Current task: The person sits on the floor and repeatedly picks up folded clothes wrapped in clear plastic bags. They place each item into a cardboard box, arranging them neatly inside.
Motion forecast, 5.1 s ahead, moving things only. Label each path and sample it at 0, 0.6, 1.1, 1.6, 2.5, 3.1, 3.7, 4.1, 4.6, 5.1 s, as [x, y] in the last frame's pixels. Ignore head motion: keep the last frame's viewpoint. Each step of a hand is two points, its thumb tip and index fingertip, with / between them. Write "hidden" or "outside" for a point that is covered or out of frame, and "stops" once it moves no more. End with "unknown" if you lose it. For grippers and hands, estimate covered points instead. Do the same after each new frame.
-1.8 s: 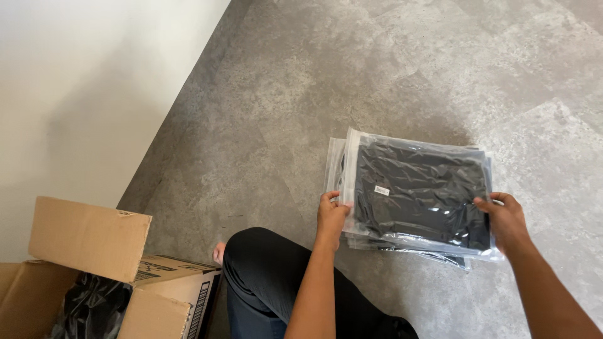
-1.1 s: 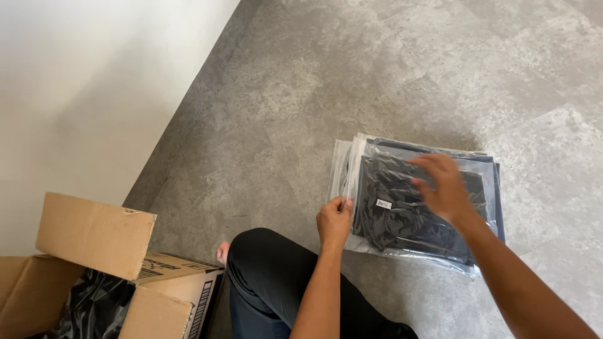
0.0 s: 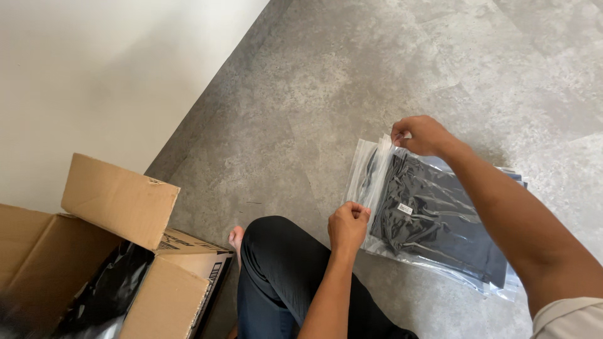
black garment in clear plastic bag: [441, 218] [441, 217] [447, 227] [440, 223] [328, 170] [227, 184] [277, 187] [197, 232] [93, 319] [78, 336]
left hand: [369, 213]/[366, 215] [370, 217]/[367, 209] [388, 210]/[376, 203] [375, 210]/[373, 193] [223, 245]/[202, 208] [118, 259]/[113, 214] [195, 225]/[204, 197] [162, 297]/[151, 290] outside outside
right hand: [394, 145]/[393, 141] [484, 183]/[486, 177] [488, 224]/[513, 224] [504, 219]/[498, 207] [395, 138]/[389, 116] [301, 139]/[295, 92] [334, 157]/[334, 96] [232, 205]/[207, 181] [121, 322]/[160, 299] [126, 338]/[130, 327]

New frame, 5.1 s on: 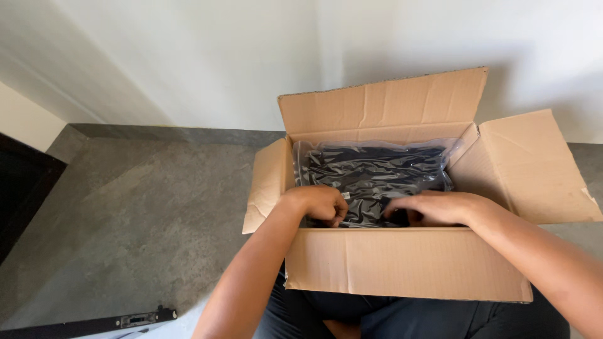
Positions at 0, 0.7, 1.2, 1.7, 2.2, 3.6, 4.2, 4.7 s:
black garment in clear plastic bag: [375, 185] [370, 186] [372, 188] [376, 188] [389, 178] stops
left hand: [335, 225]/[336, 227] [332, 222]/[352, 181] [337, 194]/[349, 185] [350, 202]/[364, 181] [366, 210]/[370, 192] outside outside outside
right hand: [397, 223]/[393, 217] [407, 217]/[392, 182] [407, 205]/[399, 190] [449, 176]/[441, 158] [483, 171]/[475, 162] outside outside outside

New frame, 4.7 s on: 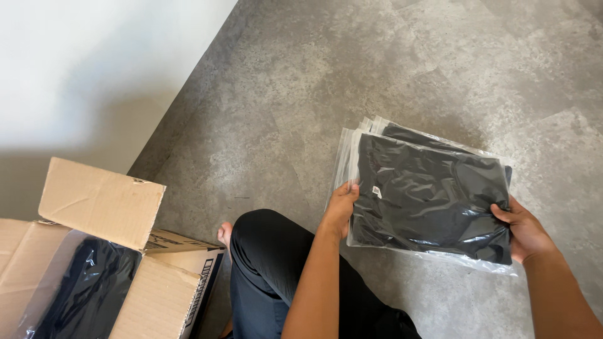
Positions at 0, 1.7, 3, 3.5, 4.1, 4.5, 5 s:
black garment in clear plastic bag: [430, 200] [143, 222] outside outside outside outside outside
left hand: [357, 182]/[361, 177] [42, 317]/[9, 281] outside outside outside outside outside

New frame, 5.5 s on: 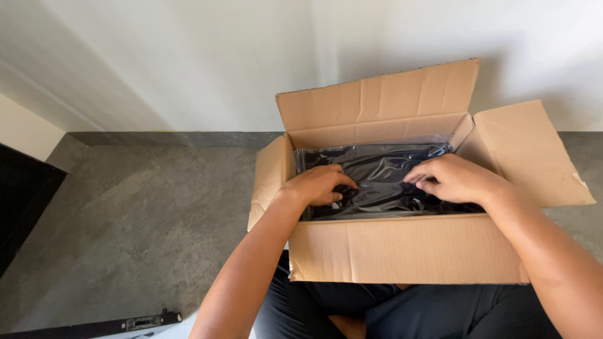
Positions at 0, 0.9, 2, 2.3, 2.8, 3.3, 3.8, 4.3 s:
black garment in clear plastic bag: [379, 181] [469, 169] stops
left hand: [340, 195]/[355, 186] [496, 236]/[497, 177] outside outside outside outside outside/[593, 317] [489, 276]/[513, 240]
right hand: [419, 185]/[405, 184] outside outside outside outside outside outside outside

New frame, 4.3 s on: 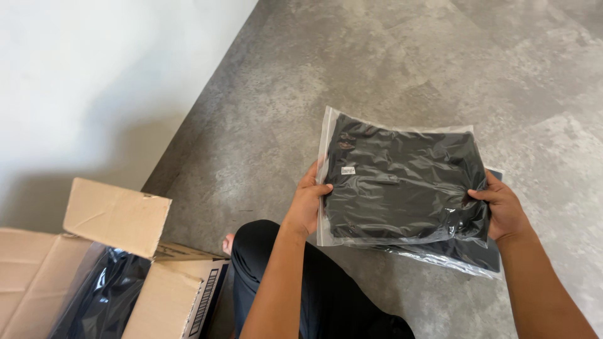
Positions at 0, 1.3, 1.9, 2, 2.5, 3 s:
black garment in clear plastic bag: [403, 184] [192, 195] [213, 202] [211, 202] [207, 205] [216, 203]
left hand: [330, 186]/[327, 154] [98, 261]/[81, 240] [142, 253]/[100, 233] [141, 259]/[110, 227] [180, 260]/[166, 232] [190, 276]/[183, 221]
right hand: [467, 193]/[463, 167] [256, 151]/[228, 122] [247, 159]/[221, 137] [244, 158]/[221, 136] [232, 186]/[201, 146] [264, 206]/[238, 184]

